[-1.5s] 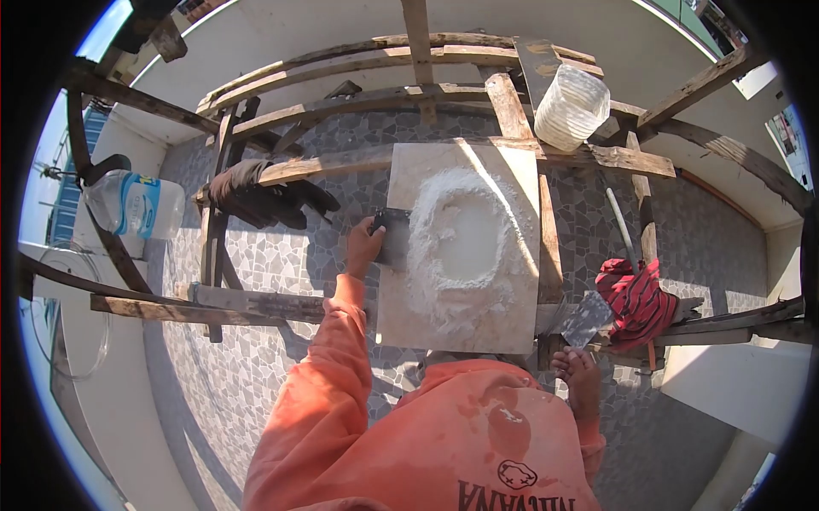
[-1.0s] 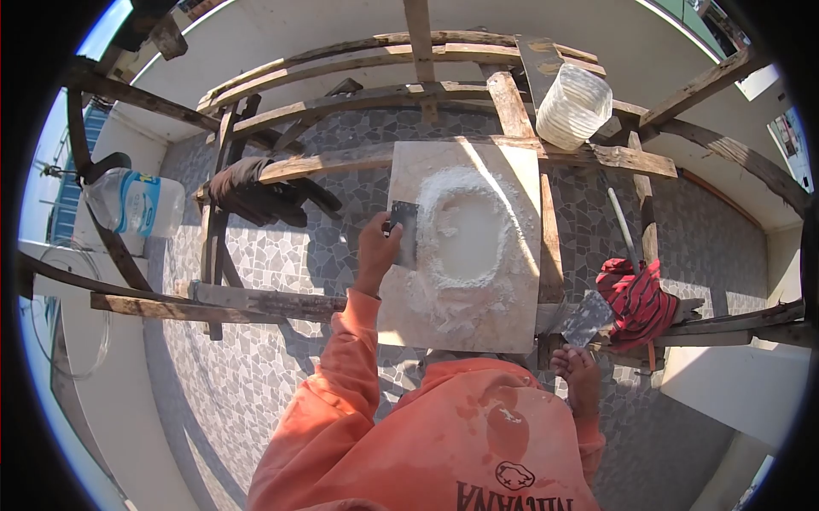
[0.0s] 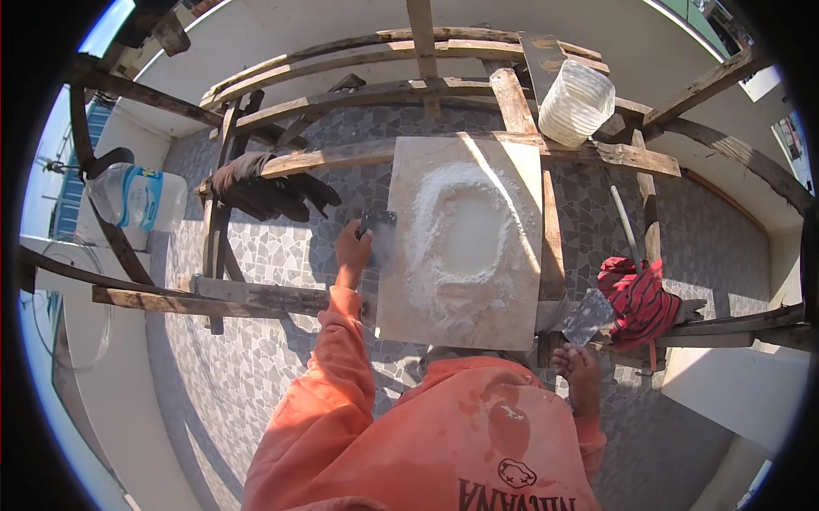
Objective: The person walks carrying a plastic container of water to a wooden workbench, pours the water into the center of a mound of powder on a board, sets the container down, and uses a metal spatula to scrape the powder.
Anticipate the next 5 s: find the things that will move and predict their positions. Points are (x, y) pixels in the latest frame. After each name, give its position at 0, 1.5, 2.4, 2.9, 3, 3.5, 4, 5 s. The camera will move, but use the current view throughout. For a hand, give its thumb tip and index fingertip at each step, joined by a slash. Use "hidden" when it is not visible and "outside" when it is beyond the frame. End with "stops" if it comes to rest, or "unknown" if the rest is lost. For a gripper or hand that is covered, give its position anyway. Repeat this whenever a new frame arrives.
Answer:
rectangular metal scraper: (379, 239) (376, 266) (409, 273) (400, 288) (394, 301) (411, 300) (423, 294) (468, 326)
left hand: (370, 232)/(364, 223) (366, 263)/(356, 256) (401, 268)/(390, 266) (390, 286)/(379, 284) (383, 300)/(372, 297) (403, 300)/(393, 295) (413, 294)/(399, 289) (450, 335)/(445, 337)

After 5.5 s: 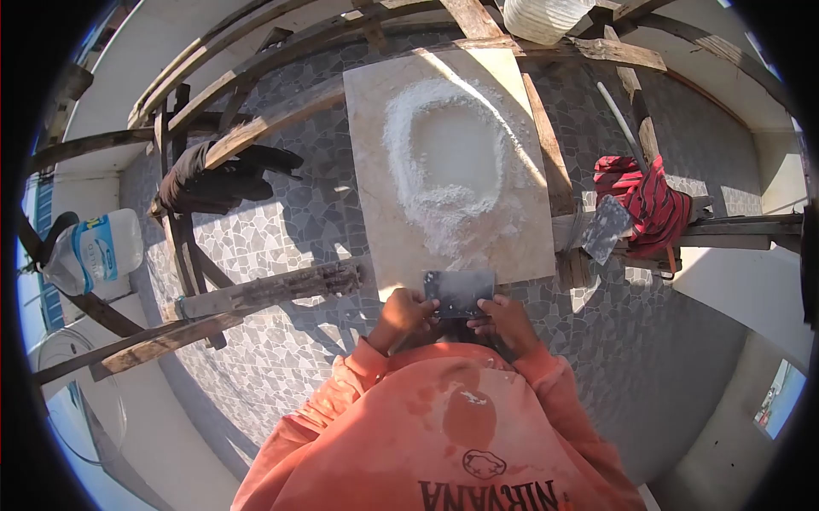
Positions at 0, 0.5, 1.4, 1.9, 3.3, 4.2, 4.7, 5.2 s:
rectangular metal scraper: (459, 293) (465, 262) (503, 232) (513, 202) (519, 226) (547, 172) (532, 200) (530, 168)
left hand: (437, 300)/(427, 312) (445, 270)/(440, 279) (360, 264)/(357, 256) (362, 257)/(359, 251) stops
right hand: (482, 299)/(478, 304) (486, 271)/(478, 263) (524, 233)/(515, 226) (530, 191)/(524, 189) (534, 219)/(529, 216) (558, 162)/(564, 166) (542, 188)/(542, 189) (537, 153)/(536, 155)

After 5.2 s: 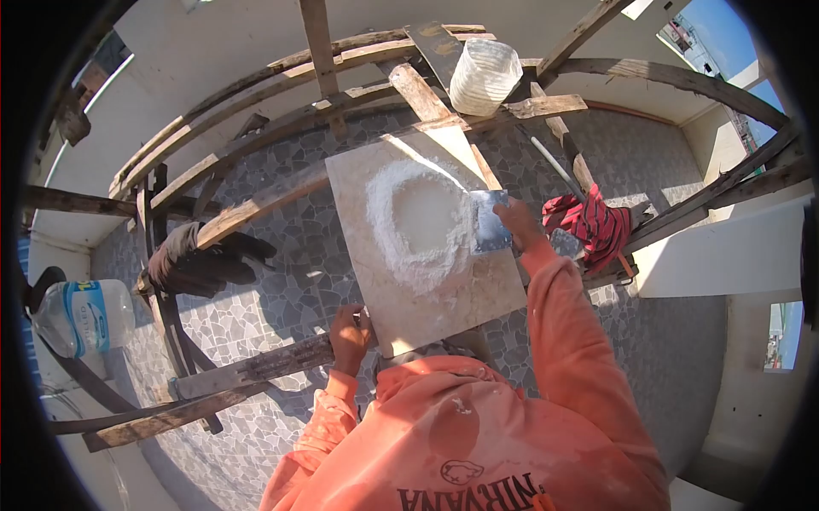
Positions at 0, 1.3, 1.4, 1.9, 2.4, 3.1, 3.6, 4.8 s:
rectangular metal scraper: (490, 221) (483, 201) (483, 199) (479, 194) (491, 171) (468, 172) (473, 175) (487, 229)
right hand: (494, 207)/(493, 209) (489, 189)/(488, 190) (489, 186)/(489, 188) (481, 179)/(479, 178) (494, 161)/(491, 157) (469, 162)/(466, 157) (475, 164)/(466, 162) (495, 218)/(497, 219)

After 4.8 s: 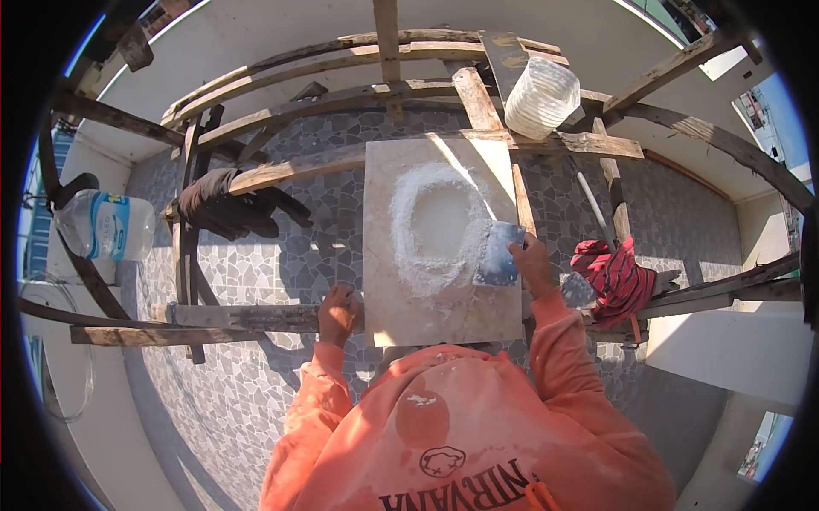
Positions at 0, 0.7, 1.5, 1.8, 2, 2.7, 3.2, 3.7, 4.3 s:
rectangular metal scraper: (499, 253) (525, 195) (460, 158) (454, 153) (447, 151) (373, 214) (391, 249) (382, 160) (408, 159)
right hand: (510, 245)/(513, 245) (533, 185)/(531, 176) (456, 148)/(452, 146) (446, 148)/(450, 147) (441, 143)/(438, 144) (381, 201)/(377, 207) (394, 235)/(389, 241) (391, 148)/(378, 153) (406, 144)/(398, 147)

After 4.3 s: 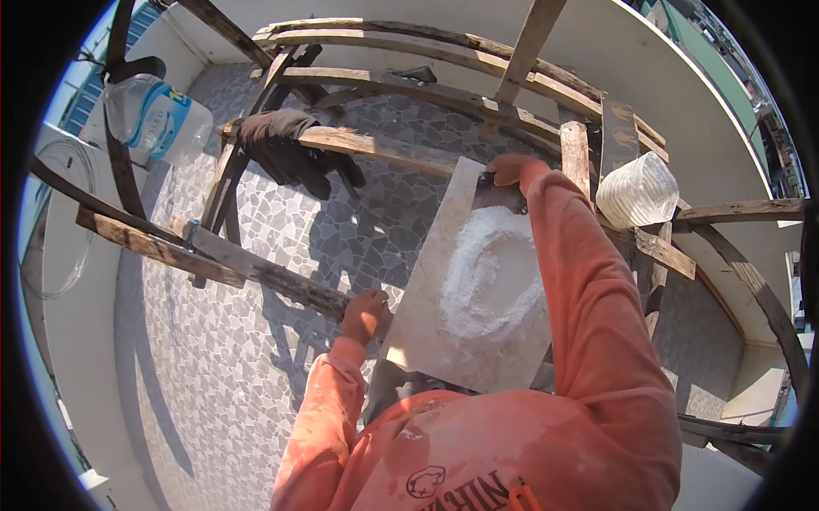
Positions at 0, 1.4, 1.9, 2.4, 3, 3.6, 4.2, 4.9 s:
rectangular metal scraper: (496, 194) (453, 286) (473, 307) (565, 210) (533, 215) (569, 245) (577, 245) (553, 234)
right hand: (503, 180)/(492, 177) (462, 272)/(456, 275) (474, 319)/(473, 318) (577, 199)/(570, 190) (538, 205)/(526, 190) (574, 235)/(570, 228) (583, 234)/(585, 221) (554, 222)/(551, 212)

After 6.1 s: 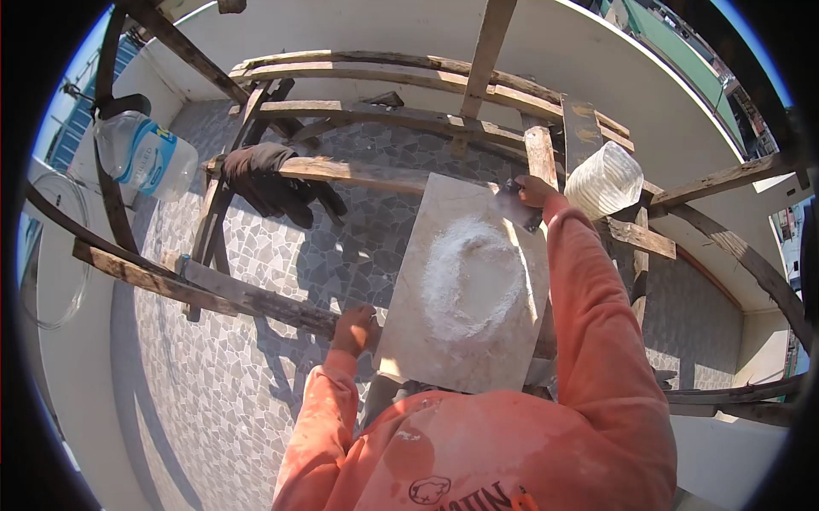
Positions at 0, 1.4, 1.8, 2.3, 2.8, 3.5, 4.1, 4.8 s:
rectangular metal scraper: (518, 206) (499, 228) (548, 242) (537, 255) (544, 267) (556, 274) (540, 302) (517, 334)
right hand: (520, 193)/(515, 187) (500, 214)/(490, 209) (562, 235)/(557, 227) (544, 242)/(541, 236) (553, 257)/(549, 255) (571, 263)/(570, 258) (550, 297)/(551, 293) (532, 333)/(534, 340)

